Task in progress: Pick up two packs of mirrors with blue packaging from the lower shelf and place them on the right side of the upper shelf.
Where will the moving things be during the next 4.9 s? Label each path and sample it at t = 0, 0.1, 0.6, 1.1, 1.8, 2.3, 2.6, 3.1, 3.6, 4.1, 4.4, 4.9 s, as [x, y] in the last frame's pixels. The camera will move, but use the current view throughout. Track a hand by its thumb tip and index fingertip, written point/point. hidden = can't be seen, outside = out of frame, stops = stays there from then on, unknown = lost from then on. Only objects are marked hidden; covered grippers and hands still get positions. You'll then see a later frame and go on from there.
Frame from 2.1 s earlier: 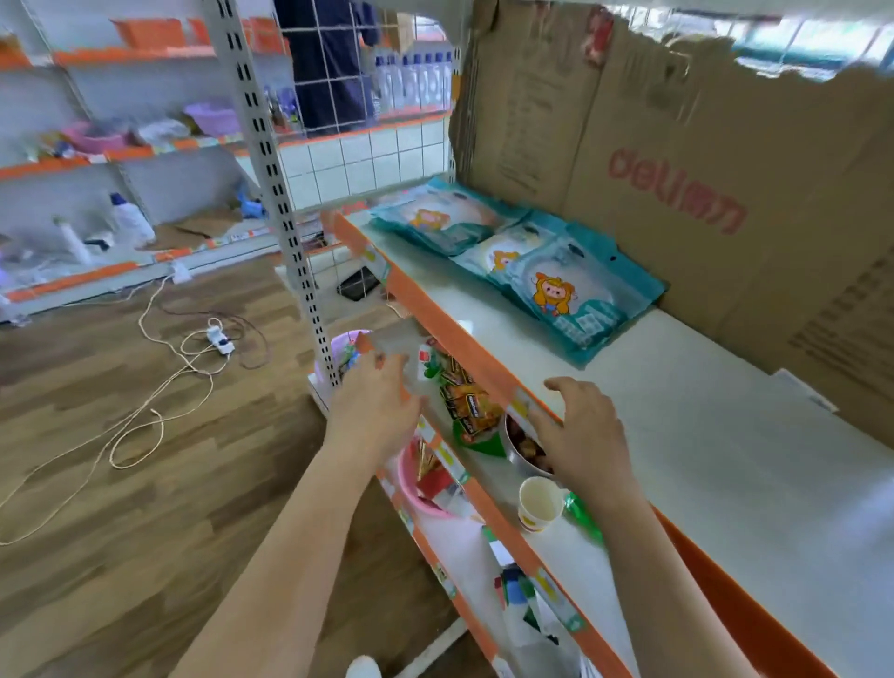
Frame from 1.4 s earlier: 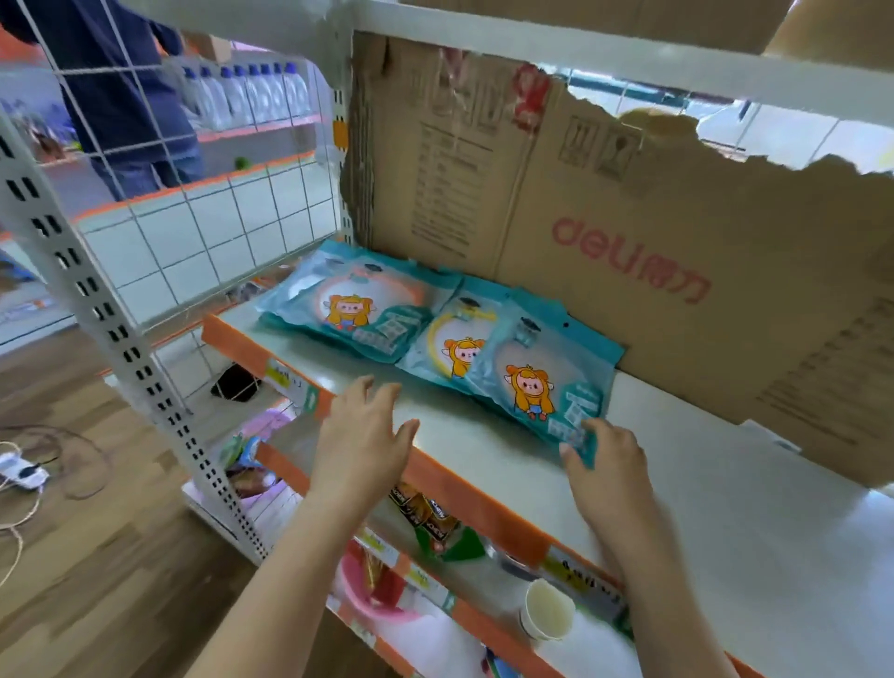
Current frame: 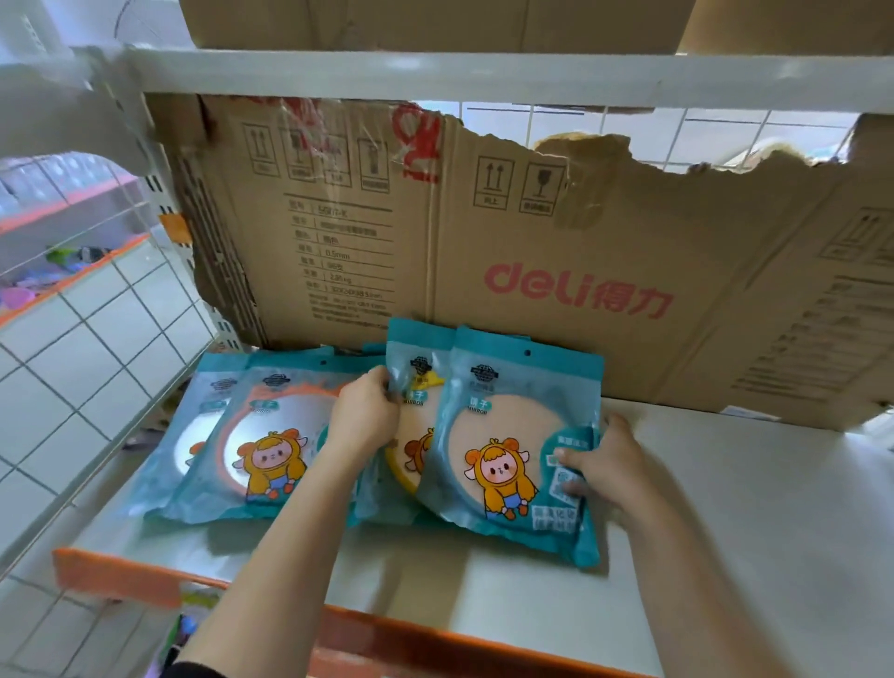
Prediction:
blue mirror pack with gray rim: [511, 440] [516, 436] [574, 465] [801, 537] outside outside outside hidden outside outside outside outside
blue mirror pack with yellow rim: [418, 412] [418, 411] [434, 418] [594, 458] outside outside outside outside outside outside outside outside
left hand: [391, 391]/[398, 382] [395, 386]/[398, 373] [412, 401]/[413, 395] [568, 426]/[559, 426] outside outside outside outside outside outside outside outside
right hand: [555, 452]/[583, 427] [561, 451]/[574, 435] [628, 489]/[634, 481] outside unknown

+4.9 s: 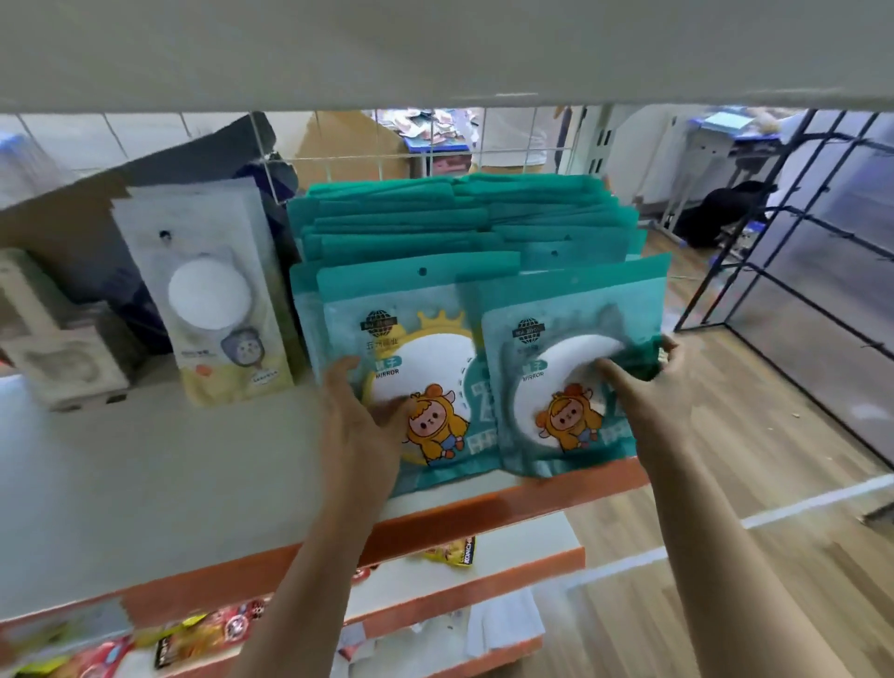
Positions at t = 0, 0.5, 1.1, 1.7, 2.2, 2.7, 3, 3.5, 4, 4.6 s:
blue mirror pack with gray rim: [576, 369] [566, 366] [561, 351] [548, 377] stops
blue mirror pack with yellow rim: [423, 370] [417, 366] [405, 360] [407, 379] stops
left hand: [413, 398]/[360, 354] [448, 435]/[388, 371] [430, 439]/[381, 381] [367, 527]/[303, 473] outside unknown
right hand: [585, 359]/[634, 339] [555, 399]/[647, 329] [547, 399]/[608, 343] [471, 492]/[470, 449] outside/[160, 615] outside outside outside unknown

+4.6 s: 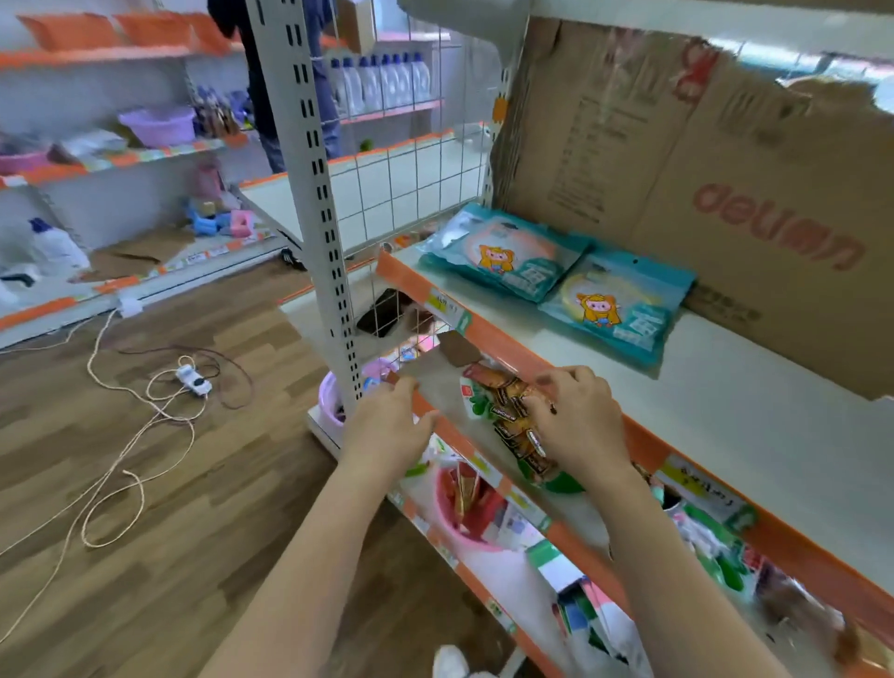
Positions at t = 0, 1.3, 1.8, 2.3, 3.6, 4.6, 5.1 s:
blue mirror pack with orange rim: [508, 253] [518, 270] [517, 268] [551, 258] outside hidden hidden
blue mirror pack with yellow rim: [617, 301] [610, 302] [614, 305] [645, 318] hidden hidden hidden
left hand: [437, 402]/[415, 377] [514, 259]/[497, 227] [508, 251]/[491, 223] [542, 203]/[532, 226] outside unknown
right hand: [531, 390]/[536, 376] [588, 305]/[659, 297] [636, 298]/[651, 306] [667, 320]/[671, 315] unknown

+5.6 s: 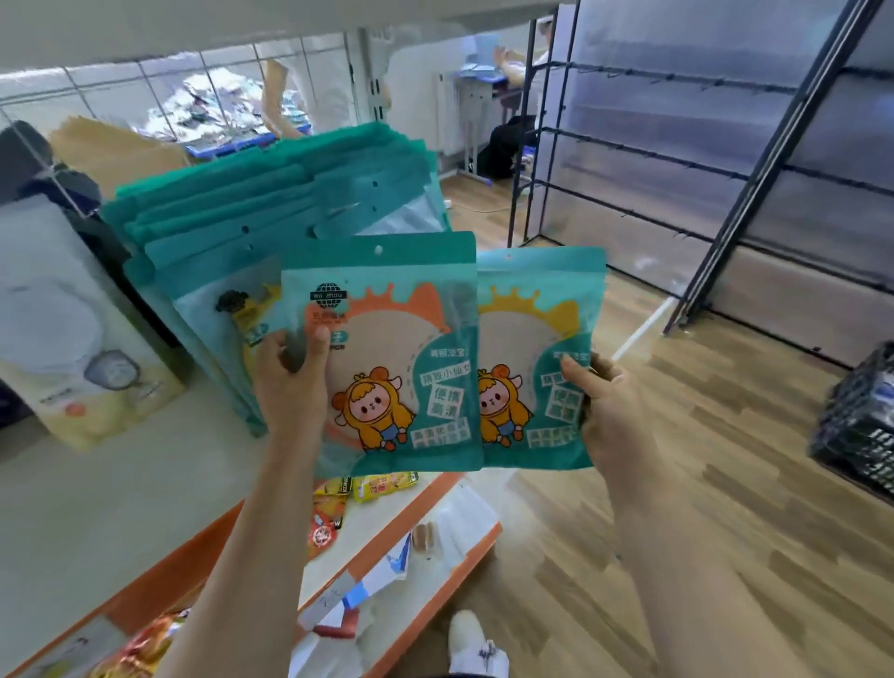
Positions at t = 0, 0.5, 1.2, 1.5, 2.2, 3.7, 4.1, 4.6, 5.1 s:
blue mirror pack with orange rim: [388, 355] [361, 319] [270, 363] [273, 359] [276, 362] [276, 313] [276, 313] hidden hidden
blue mirror pack with yellow rim: [532, 358] [498, 271] [446, 247] [437, 248] [431, 248] [413, 251] hidden hidden hidden
left hand: [322, 322]/[307, 340] [314, 276]/[275, 284] [268, 352]/[275, 338] [353, 365]/[274, 319] [358, 367]/[315, 355] [242, 485]/[201, 481] outside unknown
right hand: [555, 362]/[554, 353] [510, 282]/[509, 276] [464, 244]/[457, 241] [450, 246]/[463, 220] [420, 337]/[433, 270] [322, 413]/[313, 403] outside outside unknown

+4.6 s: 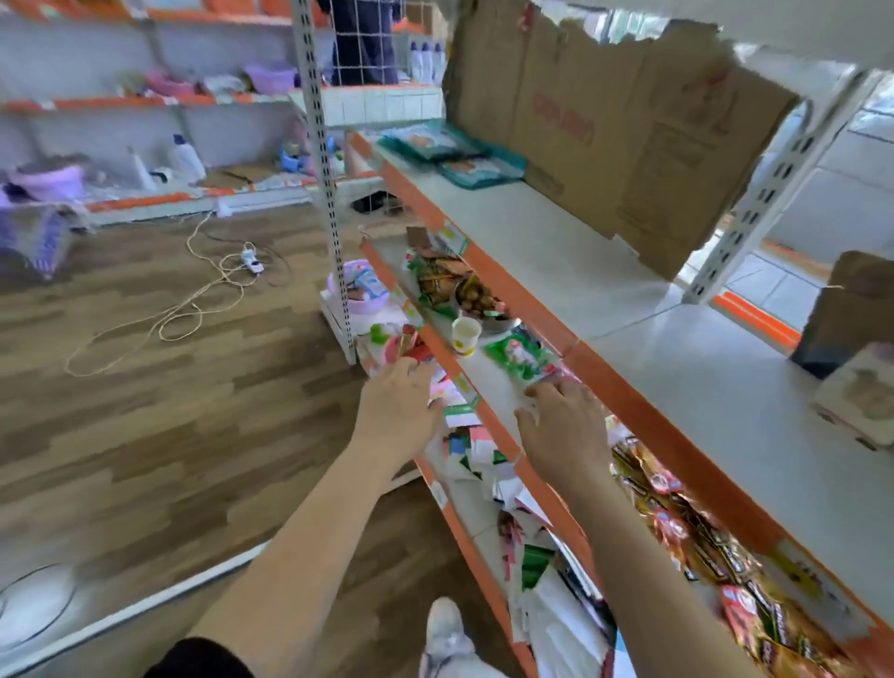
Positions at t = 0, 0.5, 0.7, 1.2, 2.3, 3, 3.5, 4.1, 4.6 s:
blue mirror pack with gray rim: [430, 143] [430, 143] [430, 143] [430, 143] [430, 143] [433, 137] [429, 130] [438, 131] [459, 125]
blue mirror pack with gray rim: hidden hidden hidden [403, 129] [403, 129] [418, 135] [418, 133] [417, 126] [445, 125]
left hand: [441, 390]/[433, 359] [397, 271]/[388, 255] [386, 253]/[375, 241] [346, 208]/[343, 197] [381, 133]/[383, 124] [414, 135]/[407, 141] [418, 130]/[414, 130] [413, 115]/[418, 121] [434, 111]/[436, 125]
right hand: [522, 404]/[529, 385] [454, 271]/[456, 265] [430, 252]/[434, 251] [389, 205]/[395, 206] [431, 143]/[445, 142] [435, 148]/[463, 153] [440, 152]/[444, 145] [454, 152]/[457, 150] [477, 152]/[475, 150]

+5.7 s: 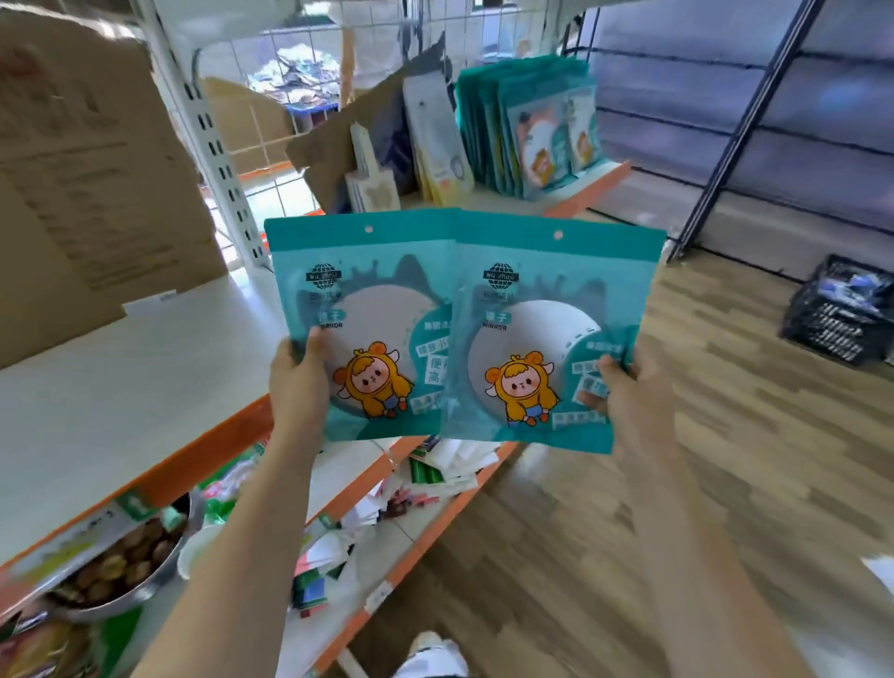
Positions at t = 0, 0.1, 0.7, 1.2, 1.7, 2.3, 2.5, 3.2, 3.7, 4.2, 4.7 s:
blue mirror pack with gray rim: [549, 333] [568, 329] [656, 228] [704, 218] [703, 192] [628, 152] [604, 147] [563, 157] [559, 154] stops
blue mirror pack with gray rim: [370, 324] [396, 313] [517, 216] [586, 200] [613, 177] [562, 141] [546, 134] [545, 137] [549, 136] stops
left hand: [312, 325]/[319, 329] [343, 311]/[349, 318] [482, 210]/[478, 220] [554, 194]/[556, 200] [583, 179]/[585, 182] [544, 143]/[530, 153] [528, 140]/[518, 149] [534, 151]/[514, 163] [550, 180]/[525, 162] [558, 182]/[536, 170] [553, 231]/[526, 218]
right hand: [605, 354]/[596, 351] [624, 350]/[615, 344] [701, 242]/[694, 238] [744, 231]/[738, 224] [746, 195]/[741, 190] [666, 144]/[667, 138] [643, 137]/[639, 135] [602, 135]/[596, 134] [586, 172]/[592, 132] [586, 178]/[578, 160] [566, 213]/[547, 203]

